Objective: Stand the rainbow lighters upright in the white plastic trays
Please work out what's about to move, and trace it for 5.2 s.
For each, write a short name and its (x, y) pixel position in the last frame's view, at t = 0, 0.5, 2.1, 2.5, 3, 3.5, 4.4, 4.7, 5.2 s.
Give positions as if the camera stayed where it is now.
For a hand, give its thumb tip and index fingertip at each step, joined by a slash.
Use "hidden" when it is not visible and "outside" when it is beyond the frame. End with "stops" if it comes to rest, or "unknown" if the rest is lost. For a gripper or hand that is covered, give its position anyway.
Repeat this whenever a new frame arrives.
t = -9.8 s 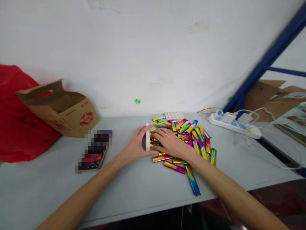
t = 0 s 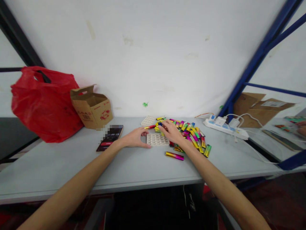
blue and gold lighter: (160, 127) (153, 130) (149, 132) stops
red and gold lighter: (150, 127) (150, 127) (150, 127) (145, 128) (163, 119) (168, 123) (162, 124) (156, 131) (151, 136)
right hand: (158, 126)/(162, 130) (154, 130)/(157, 133) (153, 129)/(151, 129) (152, 129)/(150, 127) (165, 114)/(164, 116) (165, 115)/(164, 126) (157, 124)/(159, 126) (154, 127)/(156, 128) (150, 133)/(154, 133)

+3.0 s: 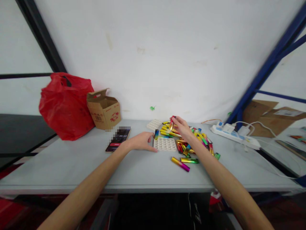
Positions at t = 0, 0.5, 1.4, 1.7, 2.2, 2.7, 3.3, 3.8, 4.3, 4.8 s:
red and gold lighter: (172, 123) (176, 127) (172, 128) (167, 135) (161, 139) (160, 135) stops
blue and gold lighter: (165, 134) (165, 134) (165, 134) (165, 134) (165, 134) (165, 134) (170, 123) (172, 126) (175, 128) (174, 129)
right hand: (172, 118)/(171, 120) (173, 119)/(171, 130) (164, 128)/(166, 130) (161, 131)/(163, 131) (157, 136)/(160, 137) (164, 134)/(165, 133) (170, 125)/(169, 124) (172, 121)/(167, 123) (174, 119)/(173, 131) (173, 121)/(173, 132)

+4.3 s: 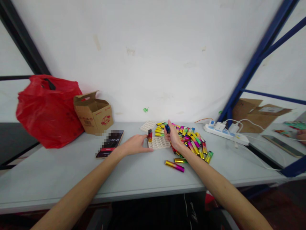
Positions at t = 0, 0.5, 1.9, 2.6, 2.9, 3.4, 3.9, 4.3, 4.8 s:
blue and gold lighter: (167, 129) (167, 130) (152, 138) stops
gold lighter: hidden hidden hidden (161, 123) (161, 123) (163, 123) (167, 118) (167, 121) (169, 125)
right hand: (167, 120)/(166, 132) (166, 122)/(167, 133) (152, 138)/(155, 139) (164, 127)/(165, 130) (168, 122)/(164, 120) (165, 125)/(163, 126) (166, 116)/(166, 118) (166, 118)/(163, 123) (169, 119)/(170, 127)

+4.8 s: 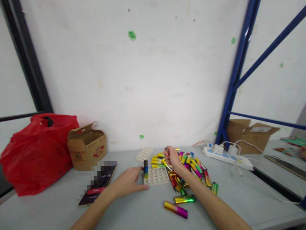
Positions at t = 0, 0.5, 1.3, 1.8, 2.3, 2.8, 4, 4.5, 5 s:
gold lighter: (166, 153) (159, 155) (147, 177) stops
red and gold lighter: hidden hidden hidden hidden (167, 156) (168, 155) (162, 159) (161, 161) (154, 165)
right hand: (166, 146)/(168, 155) (159, 152)/(158, 159) (144, 177)/(150, 174) (163, 156)/(163, 156) (166, 161)/(164, 157) (166, 153)/(167, 151) (159, 152)/(162, 163) (158, 153)/(159, 165) (152, 164)/(153, 167)

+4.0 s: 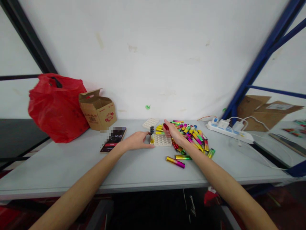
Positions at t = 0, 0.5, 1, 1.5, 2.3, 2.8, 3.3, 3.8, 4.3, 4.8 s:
red and gold lighter: (166, 127) (165, 128) (158, 131) (154, 139) stops
right hand: (163, 120)/(165, 130) (163, 121)/(163, 131) (156, 129)/(157, 132) (153, 137)/(157, 136) (150, 141)/(155, 140) (149, 141)/(155, 141) (172, 127)/(172, 128) (170, 134)/(172, 134) (170, 128)/(168, 128) (165, 122)/(168, 128)

